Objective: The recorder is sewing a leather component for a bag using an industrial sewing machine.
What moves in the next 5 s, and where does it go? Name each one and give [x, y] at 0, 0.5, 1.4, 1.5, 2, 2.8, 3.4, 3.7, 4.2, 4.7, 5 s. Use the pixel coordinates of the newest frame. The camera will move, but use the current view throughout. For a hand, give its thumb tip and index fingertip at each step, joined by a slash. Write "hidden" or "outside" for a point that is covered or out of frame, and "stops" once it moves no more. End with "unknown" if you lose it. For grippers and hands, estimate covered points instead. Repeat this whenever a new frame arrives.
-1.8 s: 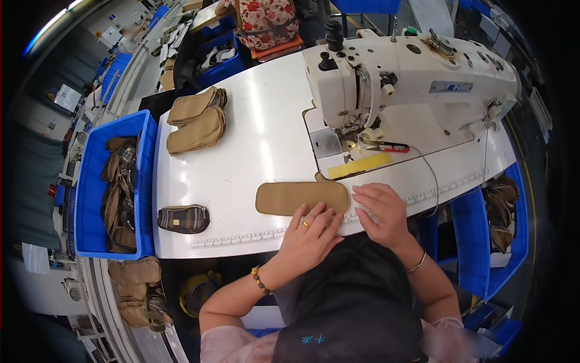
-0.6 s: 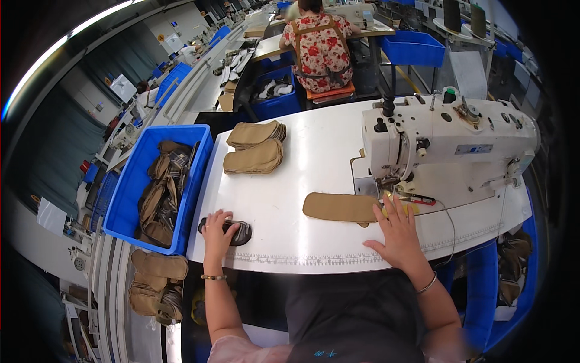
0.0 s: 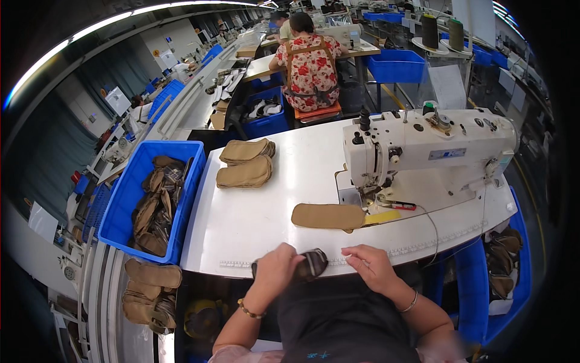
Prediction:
tan oval fabric panel: [328, 216] [328, 216] [328, 216] [328, 216] [328, 216] [328, 216] [328, 216] [328, 216] [328, 216] [303, 203] [303, 203]
dark plaid pouch piece: [295, 266] [346, 308] [342, 309] [342, 312] [341, 313] [331, 299] [330, 212] [330, 208] [335, 210] [330, 213] [330, 213]
left hand: [300, 257]/[291, 255] [342, 287]/[351, 291] [349, 302]/[350, 299] [351, 303]/[351, 303] [354, 297]/[354, 301] [328, 286]/[326, 285] [356, 209]/[353, 208] [352, 208]/[351, 203] [361, 208]/[354, 202] [352, 212]/[349, 206] [349, 214]/[348, 204]
right hand: [347, 260]/[347, 256] [351, 291]/[347, 296] [358, 311]/[358, 307] [359, 308]/[359, 305] [352, 307]/[358, 303] [333, 303]/[345, 305] [356, 242]/[349, 233] [361, 241]/[356, 228] [361, 238]/[360, 231] [363, 233]/[357, 222] [365, 235]/[360, 223]

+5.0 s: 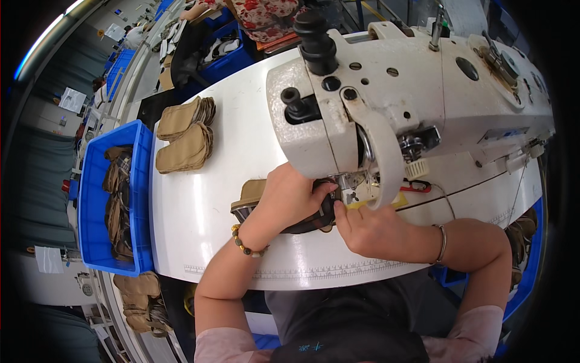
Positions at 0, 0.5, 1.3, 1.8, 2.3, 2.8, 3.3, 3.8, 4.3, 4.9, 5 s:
tan oval fabric panel: [255, 190] [256, 187] [259, 190] [263, 179] [263, 175] stops
dark plaid pouch piece: [290, 213] [291, 211] [294, 212] [297, 195] [297, 191] [296, 190] [288, 182] [289, 186] stops
left hand: [328, 191]/[326, 176] [333, 188]/[327, 172] [338, 183]/[331, 168] [326, 157]/[327, 142] [327, 155]/[328, 139] [332, 155]/[330, 141] [332, 187]/[337, 168] [332, 188]/[335, 170] [333, 189]/[333, 172] [332, 191]/[330, 180] [333, 191]/[332, 180]
right hand: [353, 223]/[345, 206] [351, 221]/[347, 206] [358, 222]/[348, 203] [364, 198]/[349, 179] [370, 195]/[353, 178] [370, 194]/[354, 176] [354, 180]/[353, 179] [348, 186]/[351, 179] [366, 205]/[351, 186] stops

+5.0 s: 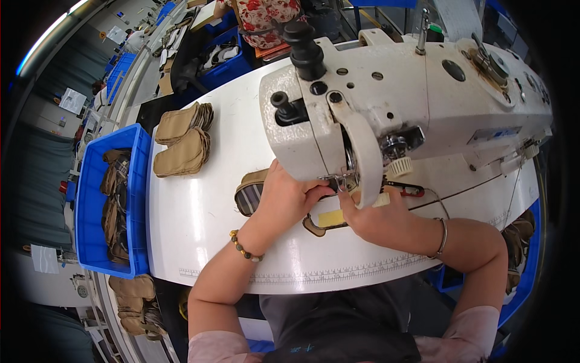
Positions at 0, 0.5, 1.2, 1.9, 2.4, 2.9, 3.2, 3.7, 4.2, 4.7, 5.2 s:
tan oval fabric panel: [256, 177] [253, 184] hidden hidden hidden [275, 246] [285, 247] [287, 245] [291, 249] hidden hidden
dark plaid pouch piece: [283, 194] [281, 199] [297, 223] [290, 232] [298, 230] [307, 233] [314, 234] [313, 236] [311, 238] [318, 242] [320, 235]
left hand: [326, 196]/[326, 186] [327, 189]/[324, 181] [321, 189]/[323, 179] [315, 183]/[308, 174] [322, 187]/[313, 174] [326, 185]/[323, 168] [325, 184]/[321, 168] [326, 181]/[314, 167] [324, 184]/[316, 168] [319, 207]/[333, 192] [314, 197]/[328, 186]
right hand: [356, 211]/[345, 192] [358, 210]/[345, 187] [356, 212]/[342, 195] [344, 222]/[329, 199] [349, 213]/[337, 190] [353, 208]/[337, 189] [355, 213]/[342, 197] [343, 243]/[350, 239] [342, 237]/[345, 226] [347, 241]/[342, 220] [347, 234]/[350, 225]

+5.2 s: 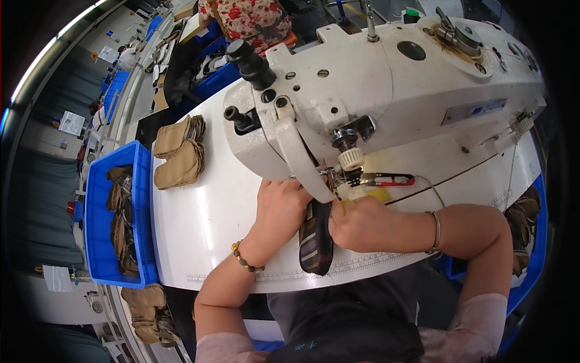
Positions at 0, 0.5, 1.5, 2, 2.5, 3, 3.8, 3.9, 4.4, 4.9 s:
dark plaid pouch piece: [315, 231] [313, 220] [315, 215] [320, 208] [320, 199] [315, 186] [324, 187] [323, 182] [307, 170] [305, 168]
left hand: [307, 196]/[319, 183] [312, 241]/[326, 207] [303, 250]/[319, 209] [314, 240]/[332, 209] [317, 215]/[329, 187] [314, 217]/[329, 199] [312, 203]/[320, 186] [310, 198]/[316, 183] [317, 193]/[316, 184] [312, 196]/[313, 182]
right hand: [343, 229]/[345, 220] [344, 240]/[348, 228] [345, 239]/[347, 225] [351, 252]/[355, 240] [348, 228]/[348, 216] [347, 235]/[348, 219] [343, 216]/[344, 211] [346, 198]/[346, 197] [351, 191]/[352, 192] [345, 190]/[354, 191]

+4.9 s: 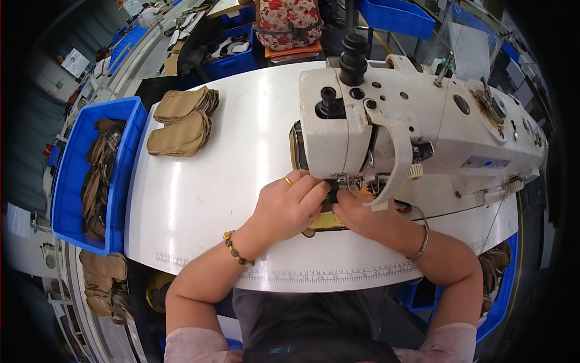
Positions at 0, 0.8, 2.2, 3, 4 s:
dark plaid pouch piece: [313, 172] [317, 189] [317, 190] [309, 180] hidden
left hand: [313, 201]/[321, 188] [320, 204]/[324, 195] [326, 191]/[325, 172] [326, 195]/[326, 181] [315, 190]/[311, 176]
right hand: [343, 203]/[352, 206] [343, 221]/[343, 210] [345, 219]/[334, 198] [351, 203]/[341, 187] [339, 234]/[344, 231]

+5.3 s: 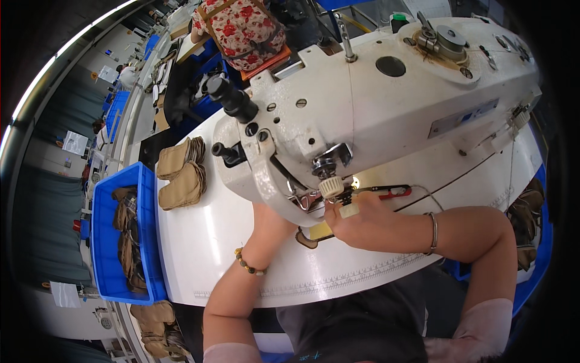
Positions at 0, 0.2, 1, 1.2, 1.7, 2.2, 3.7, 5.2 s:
left hand: [304, 195]/[299, 187] [304, 194]/[299, 184] [315, 196]/[311, 180] [313, 193]/[310, 178] [312, 196]/[310, 187] [303, 224]/[305, 207] [316, 218]/[321, 205] [311, 214]/[317, 199]
right hand: [339, 226]/[343, 224] [341, 225]/[345, 224] [348, 225]/[338, 212] [345, 223]/[329, 206] [347, 222]/[332, 206] [344, 221]/[333, 211] [344, 227]/[341, 220] [345, 224]/[334, 212]

